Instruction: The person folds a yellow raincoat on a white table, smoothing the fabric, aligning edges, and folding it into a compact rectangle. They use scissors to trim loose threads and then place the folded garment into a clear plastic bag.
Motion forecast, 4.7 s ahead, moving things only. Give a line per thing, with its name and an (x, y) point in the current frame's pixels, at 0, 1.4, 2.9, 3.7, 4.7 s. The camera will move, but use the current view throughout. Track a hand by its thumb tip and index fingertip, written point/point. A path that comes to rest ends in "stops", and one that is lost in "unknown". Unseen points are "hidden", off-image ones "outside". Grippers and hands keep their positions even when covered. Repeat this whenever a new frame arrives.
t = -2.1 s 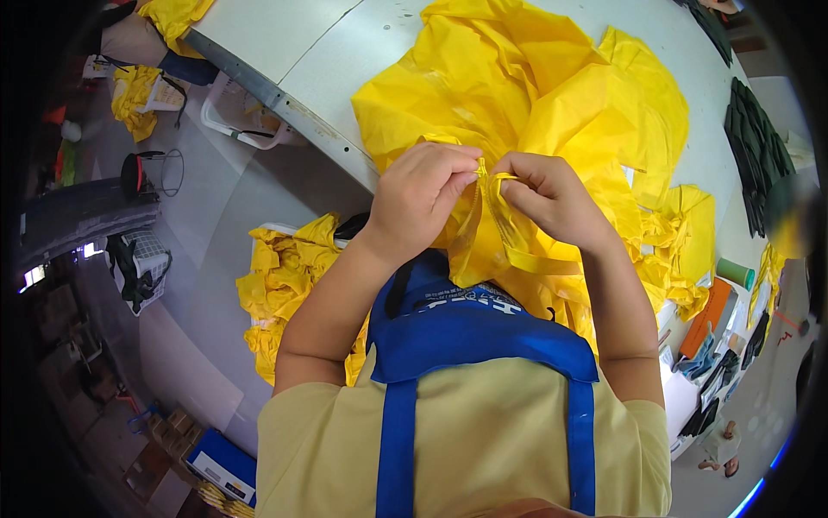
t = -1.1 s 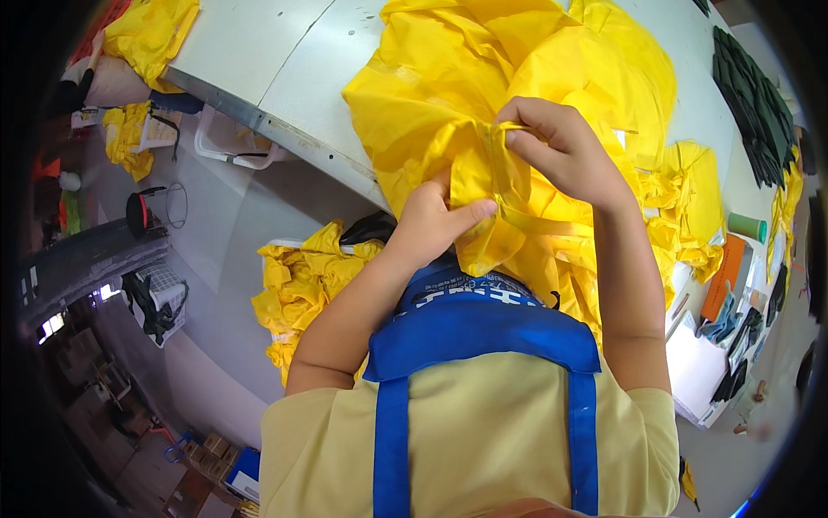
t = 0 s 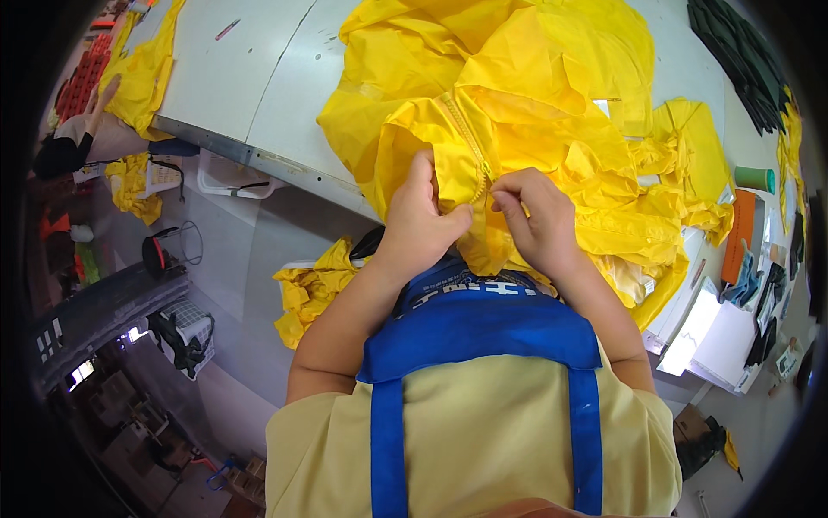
yellow raincoat: (492, 136) (560, 181) (498, 119) (511, 125) (504, 135)
thread snips (small scissors): (699, 272) (699, 272) (521, 192) (521, 193) hidden
left hand: (470, 201)/(453, 157) (431, 168)/(442, 164) (479, 187)/(492, 172) (484, 186)/(493, 172) (460, 219)/(462, 197)
right hand: (501, 197)/(500, 191) (662, 301)/(674, 317) (525, 206)/(520, 169) (523, 207)/(517, 171) (574, 191)/(582, 159)

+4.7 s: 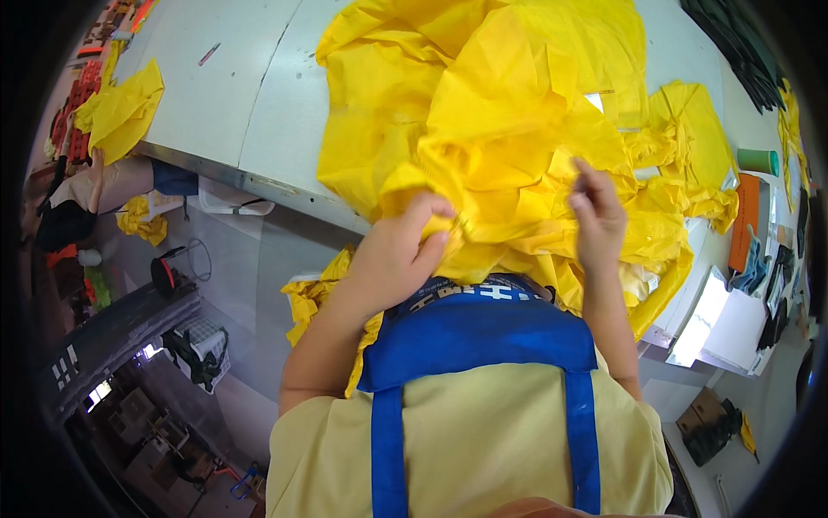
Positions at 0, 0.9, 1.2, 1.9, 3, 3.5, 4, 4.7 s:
yellow raincoat: (485, 149) (512, 126) (488, 156) (493, 160) (493, 158) (558, 153) (622, 131) (497, 169)
left hand: (445, 240)/(446, 218) (254, 104)/(277, 80) (332, 177)/(323, 141) (310, 200)/(292, 148) (330, 153)/(306, 80) unknown
right hand: (565, 198)/(572, 164) (677, 236)/(676, 226) (594, 247)/(592, 231) (588, 223)/(601, 207) (490, 265)/(473, 241) (572, 171)/(563, 179) (671, 309)/(667, 322) (607, 285)/(608, 279)

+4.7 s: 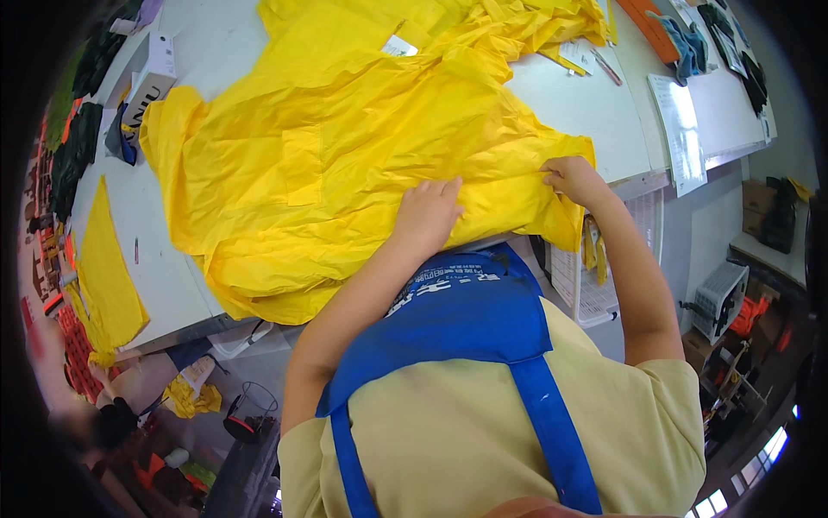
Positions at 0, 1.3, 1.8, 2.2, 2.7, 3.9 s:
yellow raincoat: (362, 175) (374, 164) (365, 177) (362, 179) (336, 211) (288, 226)
left hand: (455, 210)/(453, 185) (335, 237)/(331, 233) (344, 245)/(337, 241) (345, 243)/(338, 240) (297, 306)/(288, 300) (254, 256)/(256, 255)
right hand: (548, 181)/(547, 175) (446, 186)/(448, 176) (434, 212)/(437, 202) (437, 212)/(441, 203) (416, 208)/(410, 190) (275, 260)/(274, 253)

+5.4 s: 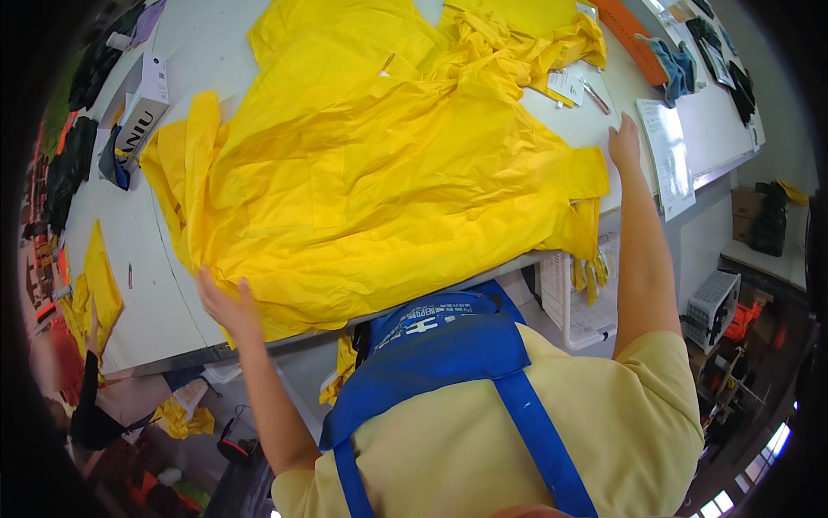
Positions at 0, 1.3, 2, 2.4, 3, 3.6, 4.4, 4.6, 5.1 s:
yellow raincoat: (375, 201) (397, 224) (389, 223) (391, 212) (385, 217) (375, 216) (345, 225) (340, 223) (344, 210)
thread snips (small scissors): (596, 97) (670, 232) (674, 223) (626, 203) (635, 200) (534, 183) (396, 173) (399, 176) (438, 2)
left hand: (237, 283)/(203, 270) (212, 297)/(220, 286) (563, 216)/(572, 195) (562, 217)/(551, 199) (562, 220)/(563, 196) (329, 220)/(306, 209) (376, 283)/(378, 255) (375, 286)/(376, 259) (290, 327)/(242, 337)
right hand: (612, 126)/(624, 113) (653, 224)/(644, 222) (641, 203)/(638, 206) (611, 211)/(623, 191) (601, 206)/(615, 195) (517, 173)/(503, 154) (378, 193)/(378, 187) (380, 194)/(380, 186) (426, 30)/(429, 28)

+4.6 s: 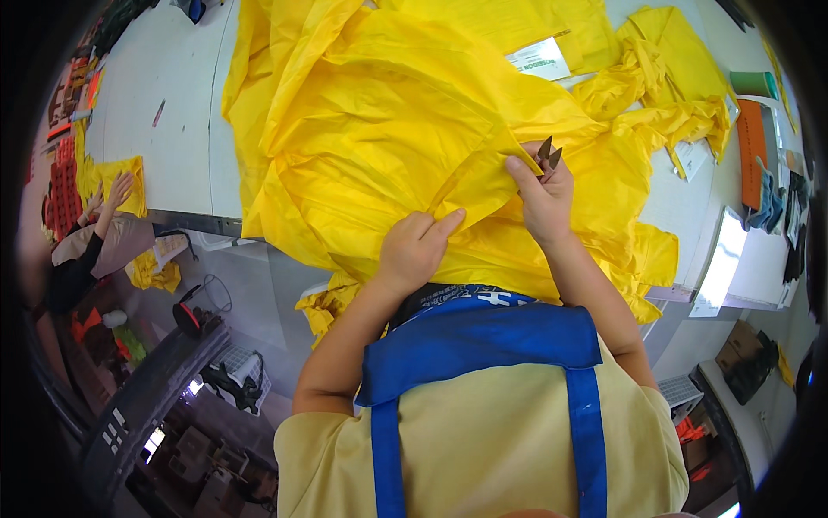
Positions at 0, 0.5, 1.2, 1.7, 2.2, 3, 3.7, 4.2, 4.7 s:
yellow raincoat: (427, 155) (440, 145) (440, 98) (455, 139) (446, 134) (445, 140) (451, 106) (459, 83) (435, 87)
thread snips (small scissors): (547, 159) (657, 32) (680, 198) (645, 188) (587, 175) (614, 165) (602, 95) (591, 86) (643, 79)
left hand: (442, 239)/(460, 215) (322, 235)/(263, 224) (144, 72)/(158, 49) (449, 224)/(431, 208) (474, 285)/(473, 275) (442, 236)/(455, 213) (366, 183)/(334, 154) (367, 192)/(350, 170) (283, 162)/(257, 144)
right hand: (510, 160)/(512, 151) (628, 43)/(627, 41) (663, 217)/(657, 210) (525, 199)/(525, 191) (558, 185)/(552, 168) (590, 173)/(589, 163) (582, 99)/(575, 94) (573, 86)/(567, 83) (611, 77)/(601, 72)

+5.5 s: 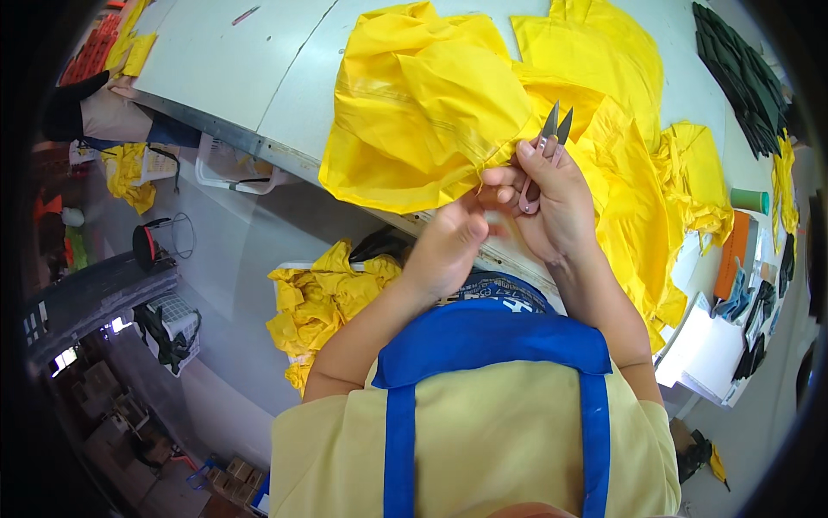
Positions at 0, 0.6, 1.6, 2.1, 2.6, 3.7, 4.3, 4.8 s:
yellow raincoat: (505, 142) (485, 131) (460, 110) (474, 108) (471, 162) (493, 145) (516, 155) (477, 146)
thread snips (small scissors): (547, 149) (502, 224) (500, 155) (491, 162) (606, 113) (666, 181) (671, 198) hidden
left hand: (478, 202)/(501, 182) (433, 174)/(457, 166) (413, 156)/(442, 144) (429, 160)/(450, 147) (306, 247)/(306, 243) (334, 177)/(333, 176) (309, 187)/(313, 170) (250, 82)/(231, 72)
right hand: (524, 144)/(517, 153) (485, 198)/(466, 175) (497, 171)/(503, 137) (503, 171)/(511, 138) (594, 110)/(586, 111) (649, 178)/(655, 172) (653, 194)/(661, 188) (580, 184)/(567, 153)

